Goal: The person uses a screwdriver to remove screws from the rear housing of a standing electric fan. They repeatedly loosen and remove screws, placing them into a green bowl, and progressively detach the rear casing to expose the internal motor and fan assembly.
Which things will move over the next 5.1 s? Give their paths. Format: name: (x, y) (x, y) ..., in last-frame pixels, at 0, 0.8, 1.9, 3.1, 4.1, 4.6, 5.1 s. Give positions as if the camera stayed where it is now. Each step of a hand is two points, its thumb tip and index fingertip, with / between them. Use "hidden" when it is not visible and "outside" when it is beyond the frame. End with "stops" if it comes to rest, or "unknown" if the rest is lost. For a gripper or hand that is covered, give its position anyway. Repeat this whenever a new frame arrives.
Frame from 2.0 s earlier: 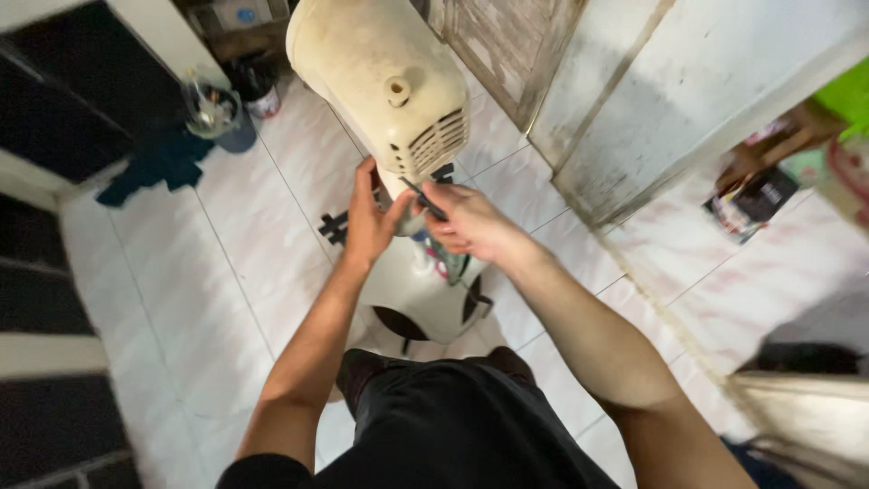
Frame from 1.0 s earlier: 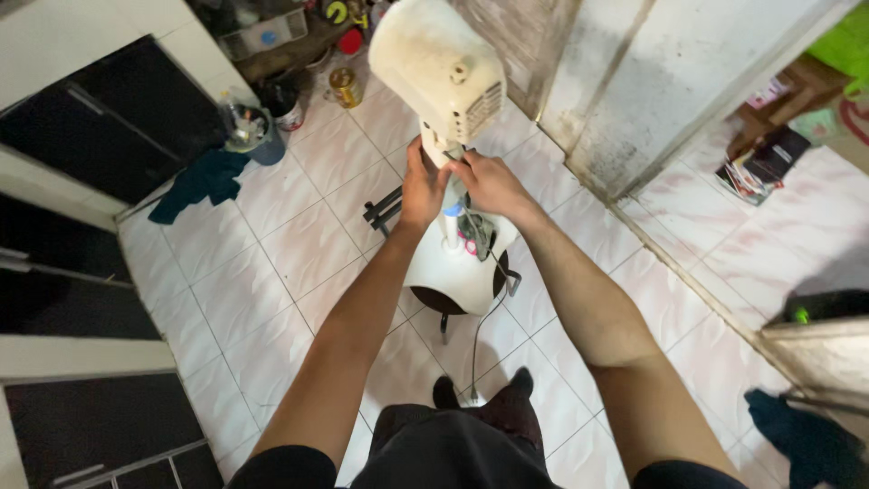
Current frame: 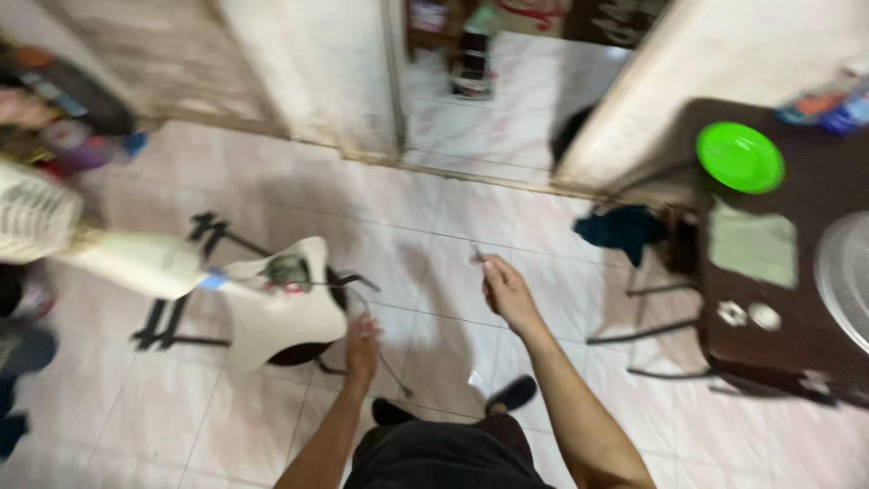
black-handled screwdriver: (481, 258) (810, 179) (808, 97) (473, 177) (172, 180) (186, 168) (197, 177)
cream standing fan body: (115, 255) (115, 255) (115, 255) (115, 255) (115, 255) (61, 247) (63, 250)
left hand: (379, 324)/(368, 306) (670, 156)/(666, 113) (714, 106)/(722, 103) (368, 293)/(367, 291) (99, 223)/(84, 228) (70, 205)/(62, 209) (55, 205)/(37, 229)
right hand: (488, 264)/(474, 266) (803, 189)/(810, 172) (815, 104)/(794, 102) (477, 185)/(464, 177) (183, 177)/(178, 192) (194, 160)/(195, 178) (202, 169)/(205, 188)

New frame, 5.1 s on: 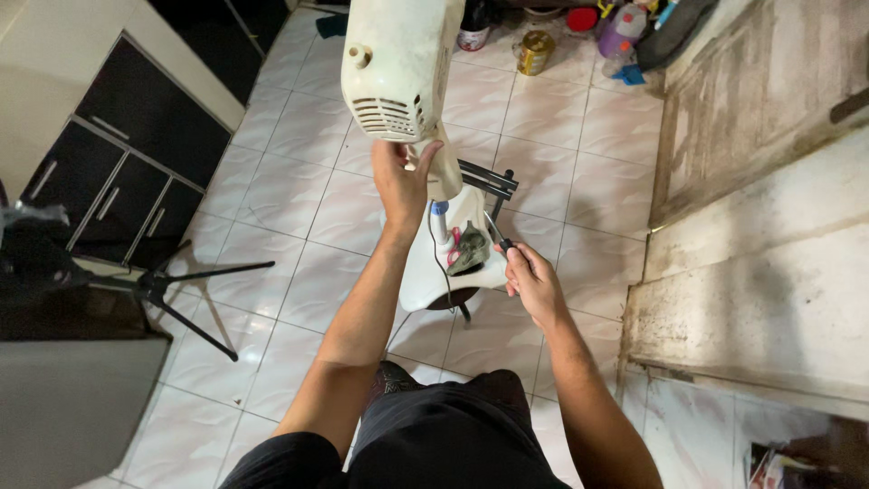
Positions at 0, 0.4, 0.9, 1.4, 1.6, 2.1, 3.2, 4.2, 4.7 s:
black-handled screwdriver: (504, 243) (474, 236) (472, 214) (452, 185) (452, 180) (452, 176) (450, 195) stops
cream standing fan body: (424, 136) (429, 144) (425, 140) (417, 140) (421, 140) (461, 141) (487, 154) stops
left hand: (439, 142)/(413, 134) (438, 150)/(434, 139) (435, 150)/(426, 132) (427, 148)/(423, 142) (432, 151)/(433, 138) (431, 154)/(427, 116) (433, 163)/(438, 130) stops
right hand: (511, 250)/(494, 250) (478, 244)/(463, 241) (474, 223)/(464, 220) (450, 195)/(452, 184) (451, 190)/(454, 180) (446, 192)/(461, 177) (452, 195)/(440, 209) (447, 208)/(450, 200) (451, 219)/(455, 211)

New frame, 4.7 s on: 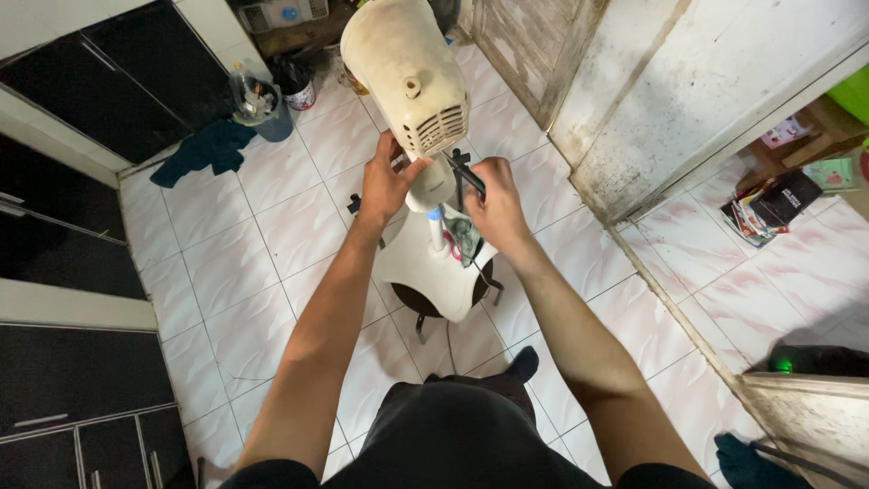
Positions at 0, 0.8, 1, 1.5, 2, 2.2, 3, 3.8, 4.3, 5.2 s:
right hand: (476, 188)/(478, 177) (483, 175)/(474, 182) (471, 189)/(474, 172) (468, 188)/(469, 166) (466, 183)/(466, 162) (459, 181)/(462, 170) (469, 188)/(464, 174) (472, 166)/(460, 167) (454, 188)/(460, 161) (465, 169)/(472, 155)

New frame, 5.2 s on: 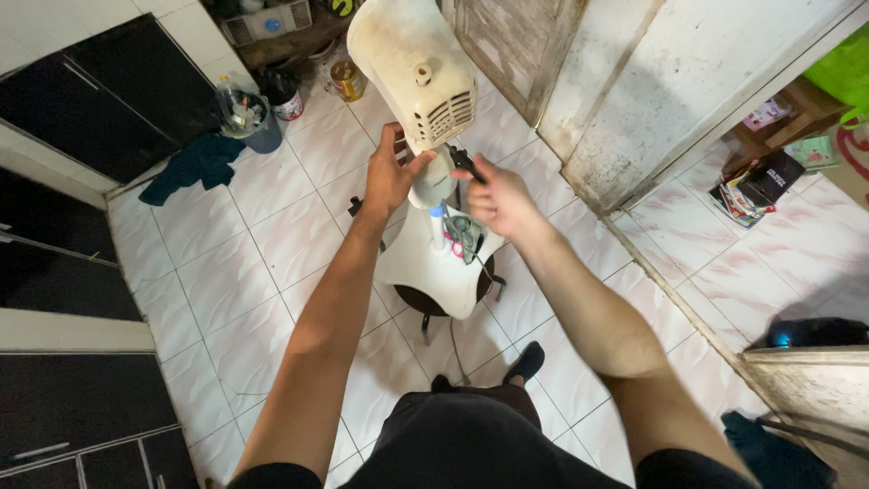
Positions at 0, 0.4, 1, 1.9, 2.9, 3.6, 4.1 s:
black-handled screwdriver: (466, 164) (463, 166) (466, 167) (460, 163) (464, 165) (461, 162) (447, 154)
right hand: (465, 160)/(471, 147) (449, 189)/(451, 163) (462, 159)/(469, 137) (450, 179)/(456, 160) (468, 157)/(471, 156) (462, 152)/(462, 155) (445, 168)/(452, 152)

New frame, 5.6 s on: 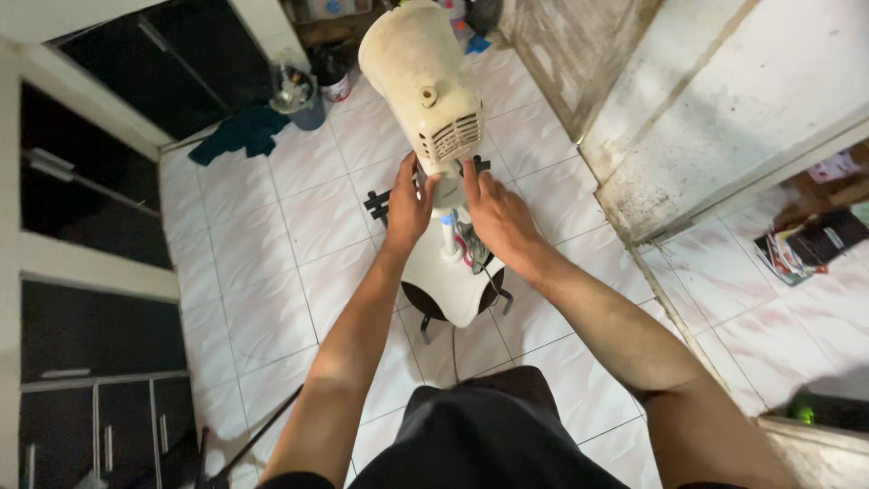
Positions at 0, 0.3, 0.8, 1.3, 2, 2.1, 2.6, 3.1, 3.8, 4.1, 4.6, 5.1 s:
black-handled screwdriver: (460, 168) (483, 187) (471, 171) (482, 187) (487, 189) (484, 190) (471, 175) (475, 175) (485, 191) (466, 177) (476, 188) (471, 169)
right hand: (462, 187)/(474, 181) (478, 179)/(477, 184) (475, 193)/(486, 180) (490, 176)/(485, 175) (488, 183)/(479, 191) (483, 183)/(479, 189) (475, 190)/(482, 186) (479, 183)/(484, 177) (481, 187)/(481, 182) (476, 212)/(482, 195) (475, 198)/(479, 189) (481, 202)/(488, 185)

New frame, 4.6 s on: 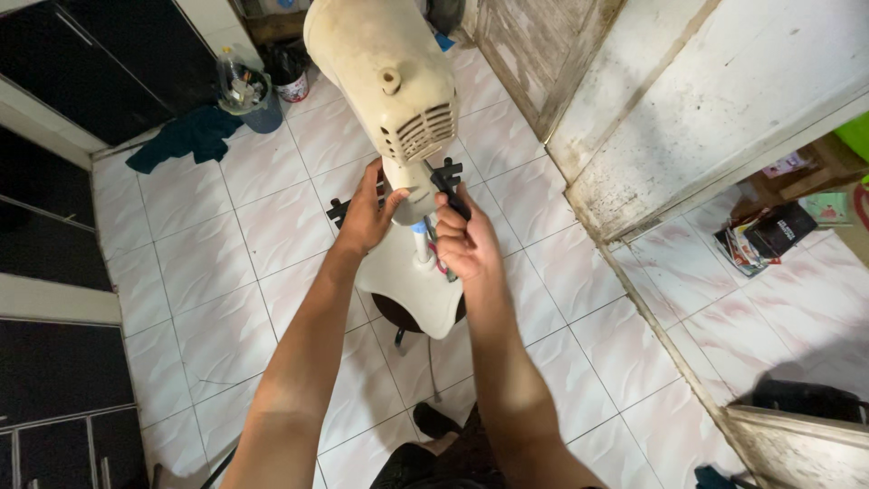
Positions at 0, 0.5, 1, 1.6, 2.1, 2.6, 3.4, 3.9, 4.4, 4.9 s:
black-handled screwdriver: (448, 192) (441, 172) (444, 182) (441, 186) (445, 189) (441, 183) (447, 192) (442, 184) (465, 192) (455, 183)
left hand: (409, 192)/(388, 158) (411, 191)/(392, 161) (410, 190)/(390, 158) (403, 194)/(383, 162) (434, 195)/(463, 202) (447, 185)/(460, 197) (440, 181)/(456, 186) (462, 188)/(445, 199) (457, 189)/(478, 191) (468, 191)/(450, 188)
right hand: (447, 202)/(450, 192) (453, 206)/(459, 187) (446, 196)/(453, 175) (448, 180)/(438, 194) (437, 168)/(441, 170) (432, 163)/(395, 124) (428, 179)/(391, 144) (440, 183)/(404, 143) (449, 185)/(411, 148) (453, 178)/(416, 140)

